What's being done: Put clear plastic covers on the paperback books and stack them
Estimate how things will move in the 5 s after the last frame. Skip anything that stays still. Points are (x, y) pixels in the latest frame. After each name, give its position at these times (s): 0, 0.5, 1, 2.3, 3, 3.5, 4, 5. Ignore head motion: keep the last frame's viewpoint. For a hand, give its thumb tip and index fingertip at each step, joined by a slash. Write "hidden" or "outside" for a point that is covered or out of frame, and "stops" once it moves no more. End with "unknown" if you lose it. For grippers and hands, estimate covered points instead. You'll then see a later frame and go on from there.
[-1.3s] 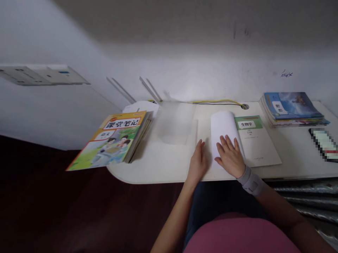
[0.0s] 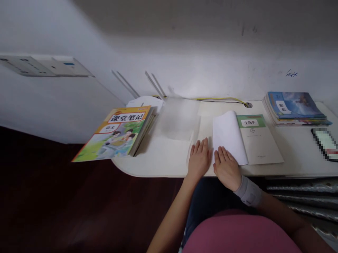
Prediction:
green biology textbook with monkeys: (243, 140) (243, 140) (241, 140) (239, 140) (238, 141) (238, 141) (237, 141) (236, 142)
left hand: (210, 151)/(206, 139) (213, 154)/(211, 141) (217, 157)/(213, 143) (200, 151)/(198, 139) (197, 150)/(195, 140) (197, 150)/(195, 140) (196, 151)/(194, 140) (184, 150)/(179, 139)
right hand: (215, 163)/(216, 151) (220, 162)/(214, 156) (222, 133)/(212, 130) (228, 164)/(227, 144) (222, 135)/(226, 121) (221, 141)/(228, 127) (218, 157)/(221, 140) (218, 135)/(221, 122)

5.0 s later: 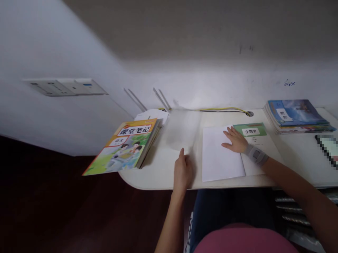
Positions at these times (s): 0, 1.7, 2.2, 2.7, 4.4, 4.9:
green biology textbook with monkeys: (240, 151) (244, 148) (250, 146) (253, 144) (246, 151) (245, 149)
clear plastic book cover: (222, 154) hidden (263, 144) (265, 144) (246, 149) (246, 147)
right hand: (222, 144)/(224, 131) (253, 159)/(256, 143) (286, 143)/(271, 135) unknown

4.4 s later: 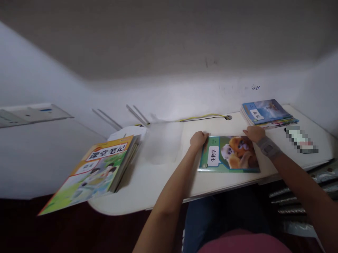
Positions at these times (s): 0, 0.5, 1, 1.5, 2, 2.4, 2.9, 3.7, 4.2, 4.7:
green biology textbook with monkeys: (229, 153) (228, 152) (224, 154) (223, 152) (221, 153) (221, 153) (222, 153) (220, 152) (222, 153) (224, 153)
clear plastic book cover: (229, 152) (228, 150) (224, 153) (223, 152) (221, 153) (221, 153) (221, 152) (220, 152) (222, 153) (224, 153)
left hand: (209, 135)/(204, 139) (204, 134)/(203, 134) (199, 135)/(197, 134) (223, 145)/(214, 138) (217, 149)/(215, 138) (207, 146)/(201, 139) (198, 140)/(195, 135) (198, 138)/(197, 139) (199, 139)/(196, 144) (221, 140)/(217, 136)

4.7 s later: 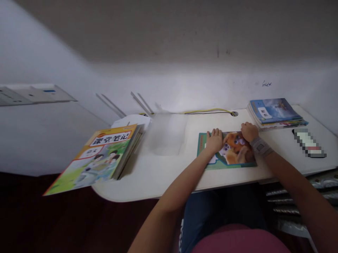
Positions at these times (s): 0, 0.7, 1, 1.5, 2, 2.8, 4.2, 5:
green biology textbook with monkeys: (227, 150) (225, 150) (225, 151) (225, 150) (225, 150) (237, 124) (275, 107) (274, 110)
clear plastic book cover: (227, 150) (225, 150) (225, 151) (225, 150) (225, 150) (237, 124) (275, 107) (274, 110)
left hand: (226, 137)/(221, 131) (210, 134)/(206, 133) (210, 129)/(205, 134) (198, 143)/(198, 147) (196, 143)/(196, 144) (215, 128)/(216, 123) (255, 106)/(254, 102) (177, 152)/(174, 147)
right hand: (240, 128)/(240, 129) (243, 137)/(243, 129) (243, 137)/(243, 129) (242, 137)/(243, 129) (242, 137)/(243, 129) (239, 138)/(239, 133) (243, 135)/(241, 131) (245, 137)/(242, 132)

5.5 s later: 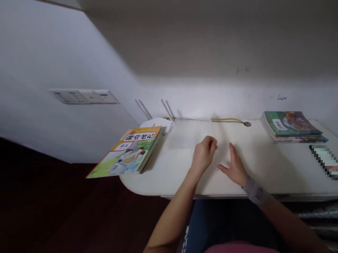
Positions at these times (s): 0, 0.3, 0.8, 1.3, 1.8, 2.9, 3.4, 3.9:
clear plastic book cover: (198, 130) (220, 126) (231, 151) (229, 151) (229, 151) (229, 151) (229, 151) hidden
yellow Chinese class notes book: (128, 150) (128, 150) (128, 150) (128, 150) (130, 150) (132, 150) (107, 148) (224, 144)
left hand: (214, 143)/(215, 145) (194, 153)/(194, 151) (191, 174)/(194, 172) (186, 171)/(186, 169) (146, 161)/(141, 153) (122, 156)/(112, 164) (75, 162)/(63, 163) (203, 157)/(200, 160)
right hand: (223, 161)/(232, 143) (254, 152)/(251, 139) (259, 177)/(252, 167) (254, 174)/(250, 163) (259, 168)/(258, 158) (258, 168)/(257, 160) (258, 168)/(256, 159) (238, 183)/(242, 162)

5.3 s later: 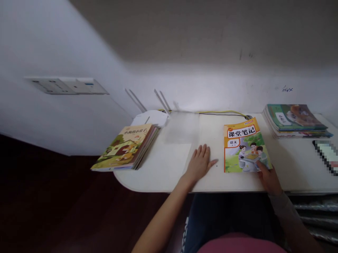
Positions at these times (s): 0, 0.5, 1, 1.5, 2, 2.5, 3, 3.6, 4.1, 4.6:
yellow Chinese class notes book: (245, 146) (246, 144) (204, 148) (204, 149) (204, 150) (205, 148) (221, 149) stops
left hand: (216, 161)/(209, 148) (181, 156)/(184, 150) (181, 158)/(184, 152) (178, 159)/(182, 158) (177, 163)/(182, 161) (194, 166)/(190, 149) (244, 165)/(252, 154) (245, 169)/(250, 165) (248, 170)/(252, 166) (249, 174)/(254, 169)
right hand: (255, 166)/(254, 155) (257, 153)/(258, 144) (190, 164)/(189, 150) (183, 178)/(187, 162) (187, 176)/(190, 170) (201, 164)/(194, 149) (254, 163)/(251, 151) (252, 176)/(252, 163) stops

